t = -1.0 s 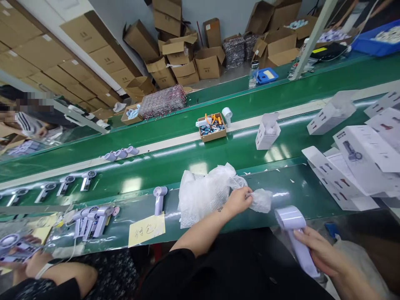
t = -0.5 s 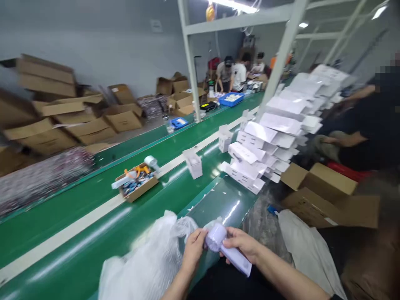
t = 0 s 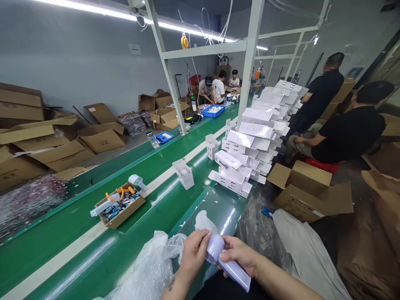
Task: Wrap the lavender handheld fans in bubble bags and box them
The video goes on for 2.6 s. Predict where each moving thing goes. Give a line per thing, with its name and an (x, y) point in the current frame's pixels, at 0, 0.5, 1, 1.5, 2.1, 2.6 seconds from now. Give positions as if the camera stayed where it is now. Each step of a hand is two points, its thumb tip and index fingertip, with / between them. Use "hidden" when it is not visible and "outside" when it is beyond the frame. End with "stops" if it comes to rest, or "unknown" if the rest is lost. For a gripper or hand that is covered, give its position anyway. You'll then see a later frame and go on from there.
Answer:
lavender handheld fan: (225, 260) (221, 257) (224, 249) (216, 219) (210, 220) (211, 228)
bubble bag: (205, 225) (207, 233) (224, 247) (216, 218) (209, 220) (210, 228)
white fan box: hidden hidden (231, 151) (231, 151) (238, 141) (229, 151)
left hand: (207, 234)/(210, 235) (218, 266)/(224, 258) (215, 247)/(218, 250) (213, 228)/(218, 220) (205, 219)/(205, 222) (205, 225)/(204, 228)
right hand: (222, 261)/(215, 244) (214, 248)/(217, 244) (232, 243)/(238, 246) (223, 197)/(225, 196) (244, 150)/(246, 151) (240, 160)/(241, 161)

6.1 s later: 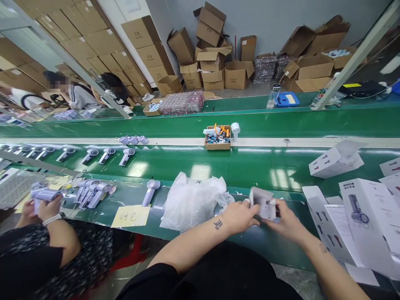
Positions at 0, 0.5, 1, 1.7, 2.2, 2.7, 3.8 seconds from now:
lavender handheld fan: (151, 191) (151, 191) (147, 189) (263, 229) (248, 242) (250, 252) (256, 236)
bubble bag: (225, 201) (225, 201) (225, 201) (229, 208) (234, 208) (243, 216) (255, 234)
white fan box: (264, 206) (283, 185) (306, 160) stops
left hand: (260, 224)/(257, 208) (195, 196)/(197, 197) (153, 195)/(149, 197) (226, 227)/(228, 225) (231, 217)/(229, 217) (235, 229)/(239, 230) (253, 224)/(252, 220)

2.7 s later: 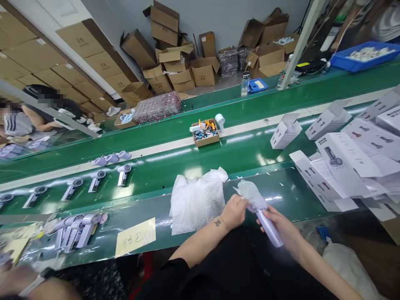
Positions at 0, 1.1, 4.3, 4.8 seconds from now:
lavender handheld fan: (266, 221) (268, 204) hidden hidden
lavender handheld fan: hidden hidden (167, 206) (241, 196)
bubble bag: (250, 194) (265, 204) hidden hidden
bubble bag: hidden hidden (213, 209) (219, 201)
left hand: (247, 206)/(251, 207) (262, 195)/(260, 192) (168, 215)/(166, 217) (229, 229)/(228, 222)
right hand: (261, 211)/(263, 206) (326, 203)/(318, 192) (246, 181)/(246, 180) (234, 191)/(237, 190)

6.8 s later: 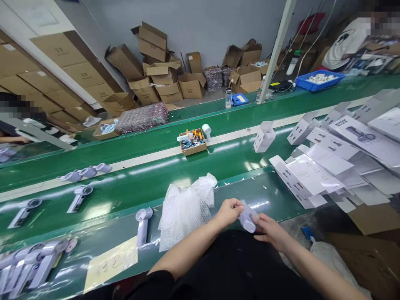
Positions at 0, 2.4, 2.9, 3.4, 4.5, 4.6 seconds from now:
lavender handheld fan: (247, 217) hidden (253, 187) (246, 183) hidden hidden
bubble bag: (247, 216) hidden (254, 185) (244, 182) hidden hidden
white fan box: hidden (241, 192) (241, 188) (239, 189) (265, 138) (265, 138)
left hand: (243, 208)/(244, 210) (259, 203)/(259, 196) (244, 191)/(242, 186) (246, 201)/(239, 190) (149, 232)/(140, 234) (145, 231)/(143, 234)

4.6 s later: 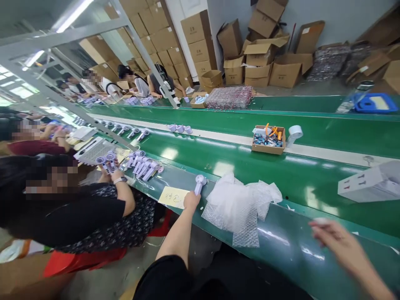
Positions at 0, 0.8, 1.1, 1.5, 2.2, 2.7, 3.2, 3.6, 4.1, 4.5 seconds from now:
lavender handheld fan: (199, 184) (300, 280) (277, 289) (299, 292) outside (365, 286) (350, 277) (364, 227) (331, 255) (348, 265)
bubble bag: (246, 223) (251, 227) (262, 221) (270, 221) (327, 266) (326, 264) (311, 252) (322, 206) (300, 230) (347, 270)
white fan box: outside outside outside outside outside outside outside (324, 243) (325, 259) (344, 282)
left hand: (200, 194)/(198, 195) (244, 243)/(245, 245) (262, 243)/(264, 247) (283, 258)/(283, 261) (329, 271)/(327, 275) (326, 261)/(332, 264) (324, 246)/(316, 240) (320, 199)/(306, 197) (299, 215)/(291, 216) (342, 270)/(343, 265)
right hand: (314, 228)/(313, 224) (301, 270)/(301, 260) (278, 277)/(275, 259) (291, 265)/(296, 261) outside outside outside (315, 259)/(337, 266) (330, 272)/(333, 242) (321, 277)/(340, 260)

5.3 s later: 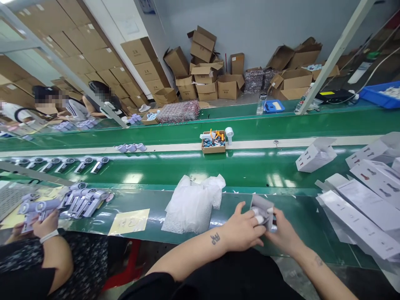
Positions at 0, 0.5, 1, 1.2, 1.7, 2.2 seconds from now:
white fan box: (263, 213) (267, 154) stops
bubble bag: (214, 192) (214, 192) (212, 191) (212, 185) (197, 207) (212, 234)
bubble bag: hidden (216, 181) (215, 180) (218, 175) (215, 190) (223, 186)
left hand: (264, 243)/(261, 230) (206, 211)/(208, 214) (202, 218)/(198, 208) (200, 208)/(190, 196) (199, 207)/(201, 200) (220, 227)/(220, 224)
right hand: (263, 226)/(267, 209) (269, 159)/(273, 147) (217, 177)/(222, 177) (215, 174)/(217, 173) (212, 195)/(217, 178) (224, 209)/(224, 209)

